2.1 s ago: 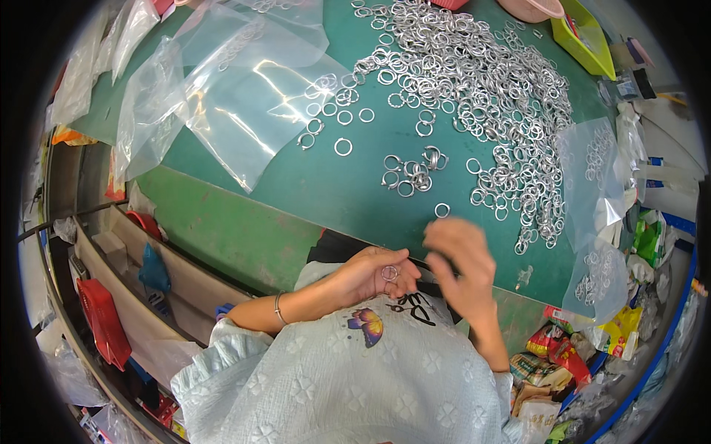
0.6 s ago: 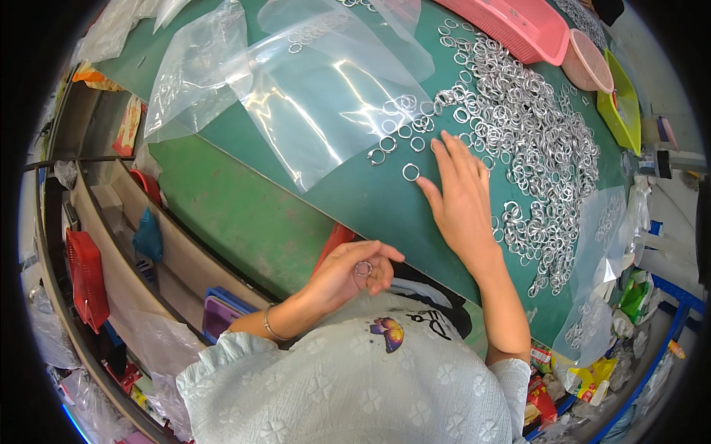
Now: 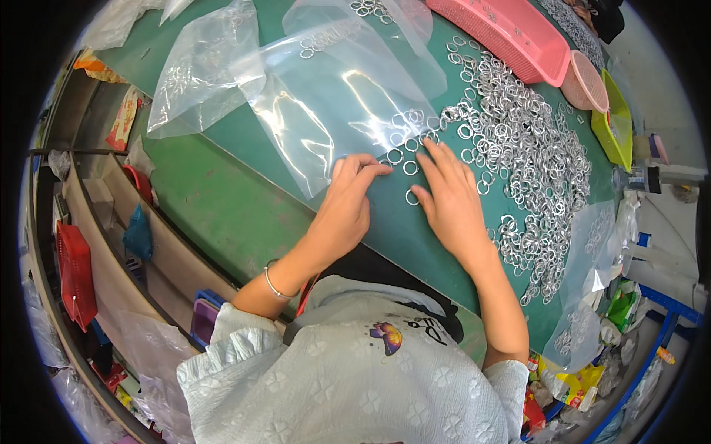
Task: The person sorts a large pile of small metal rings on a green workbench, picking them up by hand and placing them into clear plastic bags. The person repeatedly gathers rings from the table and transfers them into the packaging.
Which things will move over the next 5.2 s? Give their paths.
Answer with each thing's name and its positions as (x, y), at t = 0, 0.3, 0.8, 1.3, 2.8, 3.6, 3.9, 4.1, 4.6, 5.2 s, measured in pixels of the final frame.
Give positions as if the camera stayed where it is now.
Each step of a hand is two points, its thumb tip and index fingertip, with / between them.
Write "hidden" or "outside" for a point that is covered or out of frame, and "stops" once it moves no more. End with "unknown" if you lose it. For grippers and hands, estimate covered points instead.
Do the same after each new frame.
large clear plastic bag: (339, 109) (328, 89) (317, 77) (322, 94) stops
silver ring with knobs: (383, 164) (357, 150) stops
plain silver ring: (412, 196) (412, 196) (412, 196) (412, 196) (412, 196) (412, 196) (402, 211) hidden hidden hidden
left hand: (355, 194)/(385, 170) (329, 154)/(352, 135) (306, 136)/(336, 112) (320, 175)/(350, 146) (390, 245)/(403, 241) (381, 222)/(412, 249) (376, 216)/(410, 254) (372, 219)/(411, 256) (388, 233)/(418, 264) (392, 253)/(407, 270)
right hand: (420, 187)/(425, 155) (446, 181)/(454, 150) (425, 169)/(424, 142) (442, 180)/(443, 151) (440, 193)/(448, 180) (416, 213)/(429, 173) (390, 235)/(401, 189) (380, 256)/(386, 213) (400, 190)/(399, 155) (426, 274)/(439, 236)

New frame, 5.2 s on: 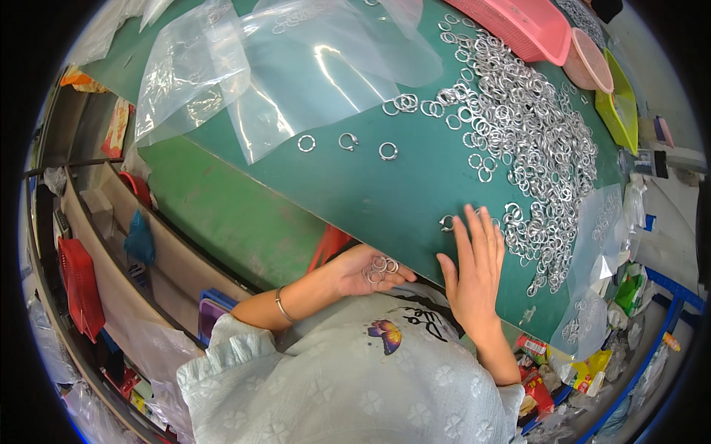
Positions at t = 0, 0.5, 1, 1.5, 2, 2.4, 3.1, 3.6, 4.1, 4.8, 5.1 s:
handful of metal rings: (380, 269) (384, 281) (406, 285) (412, 288) (413, 291) (414, 291) (415, 292) (415, 294) stops
silver ring with ornament: (448, 223) (413, 190) stops
left hand: (392, 245)/(409, 263) (398, 270)/(408, 272) (425, 264)/(441, 283) (422, 259)/(447, 283) (427, 265)/(445, 292) (430, 266)/(450, 292) (426, 276)/(441, 290) (433, 283)/(441, 292) (435, 282)/(447, 299) (427, 278)/(445, 293) (435, 285)/(442, 299)
right hand: (428, 267)/(440, 227) (447, 256)/(465, 225) (451, 279)/(475, 252) (442, 303)/(451, 281) (463, 266)/(499, 235) (507, 260)/(515, 239) (446, 296)/(451, 282) (486, 241)/(494, 234) (464, 285)/(471, 267) (441, 313)/(448, 297) (493, 244)/(512, 227)

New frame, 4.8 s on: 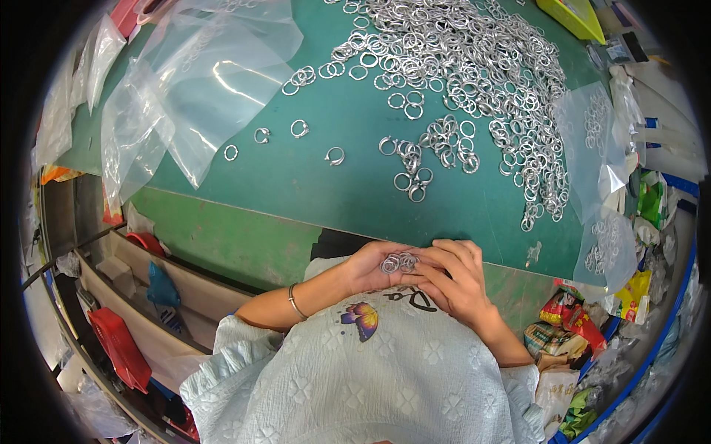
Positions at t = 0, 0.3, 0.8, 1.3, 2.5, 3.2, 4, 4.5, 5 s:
handful of metal rings: (399, 263) (397, 264) (395, 264) (401, 261) (398, 259) (398, 262) (372, 258) (373, 265) (373, 257)
left hand: (404, 241)/(429, 251) (413, 245)/(427, 258) (415, 246)/(430, 256) (410, 239)/(435, 251) (417, 245)/(432, 255) (413, 248)/(422, 251) (376, 242)/(401, 249) (386, 242)/(398, 258) (382, 238)/(401, 252)
right hand: (423, 275)/(423, 255) (460, 183)/(473, 157) (490, 178)/(502, 154) (446, 231)/(454, 189) (474, 168)/(477, 151) (389, 180)/(378, 138) (396, 237)/(395, 197) (389, 128)/(397, 94) (383, 200)/(388, 155)

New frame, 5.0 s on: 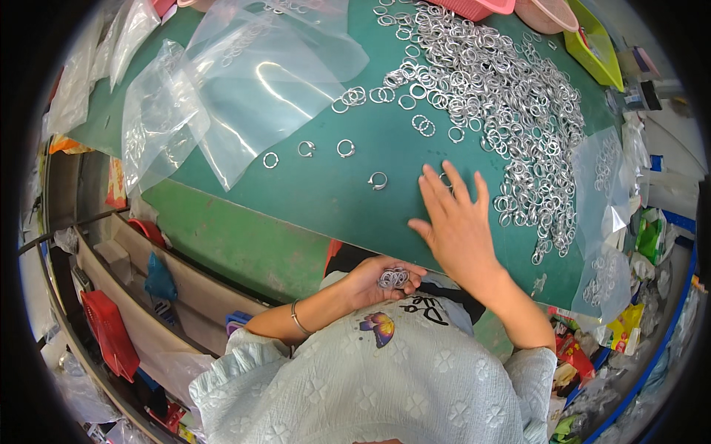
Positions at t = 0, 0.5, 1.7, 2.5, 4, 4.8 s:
handful of metal rings: (393, 277) (396, 281) (397, 278) (398, 278) (390, 278) (414, 288)
left hand: (404, 260)/(420, 275) (409, 262)/(419, 273) (414, 261)/(427, 274) (412, 261)/(426, 276) (405, 260)/(405, 274) (428, 267)/(439, 279)
right hand: (414, 226)/(424, 185) (399, 220)/(394, 178) (441, 220)/(446, 192) (439, 230)/(439, 220) (453, 244)/(479, 205) (504, 266)/(533, 242)

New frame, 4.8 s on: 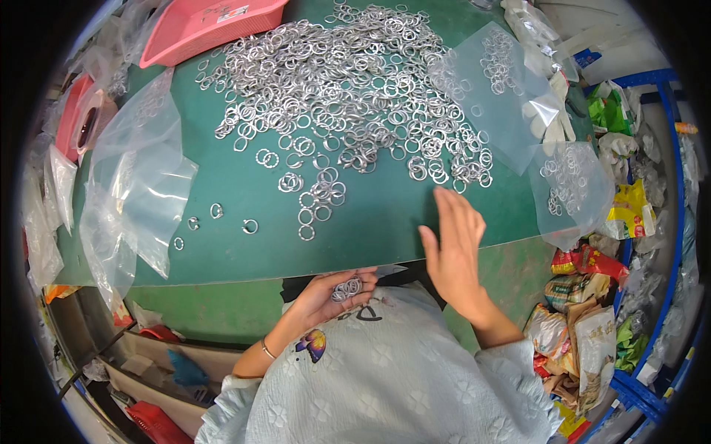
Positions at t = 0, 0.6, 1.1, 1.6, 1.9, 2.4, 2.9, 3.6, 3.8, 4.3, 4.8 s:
handful of metal rings: (347, 290) (379, 280) (384, 281) (386, 285) (393, 296) (397, 272) (394, 271) (405, 284) (417, 293) (418, 267) (415, 278)
left hand: (351, 265)/(370, 271) (384, 260)/(403, 262) (389, 263)/(405, 264) (394, 267)/(409, 269) (402, 273)/(421, 280) (404, 246)/(426, 251) (398, 247)/(422, 252) (414, 268)/(432, 268) (431, 280)/(446, 280) (426, 244)/(443, 238) (426, 262)/(441, 264)
right hand: (417, 231)/(433, 191) (425, 235)/(433, 211) (412, 273)/(413, 255) (431, 204)/(438, 186) (428, 196)/(432, 176) (441, 189)/(445, 183) (435, 221)/(437, 216) (479, 198)/(491, 181) (476, 194)/(489, 182) (470, 214)/(475, 205) (419, 205)/(439, 162)

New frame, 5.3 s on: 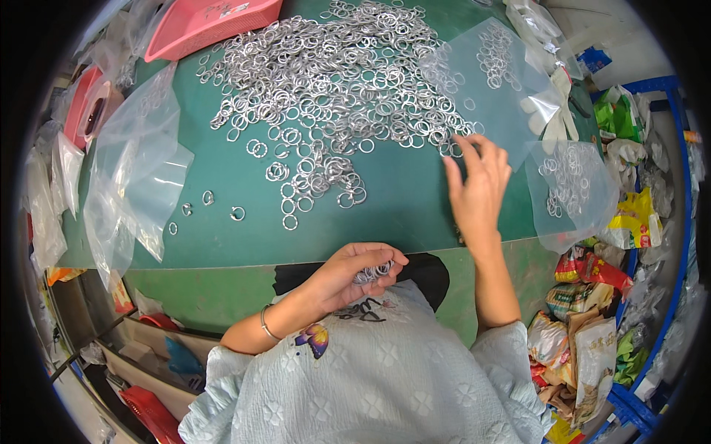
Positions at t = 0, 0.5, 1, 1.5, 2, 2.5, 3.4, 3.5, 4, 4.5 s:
handful of metal rings: (374, 271) (383, 264) (379, 266) (378, 260) (362, 250) (355, 269) (375, 278) (379, 277) (374, 281) (376, 271)
thin silver ring: (446, 149) (447, 149) (428, 205) hidden hidden hidden hidden hidden hidden hidden
smooth silver ring: hidden hidden hidden hidden hidden hidden (399, 190) (399, 190) (398, 224) hidden
left hand: (391, 252)/(403, 263) (398, 248)/(415, 242) (386, 237)/(410, 244) (382, 232)/(408, 234) (360, 219)/(375, 232) (361, 243)/(375, 254) (385, 259)/(404, 261) (382, 256)/(403, 258) (381, 255)/(406, 264) (386, 253)/(403, 252)
right hand: (443, 161)/(451, 142) (443, 159)/(456, 145) (421, 225)/(427, 208) (435, 169)/(444, 166) (411, 156)/(426, 117) (398, 207)/(390, 189) (413, 222)/(413, 205) (399, 274)/(395, 261) (407, 251)/(405, 230) (416, 243)/(421, 228)

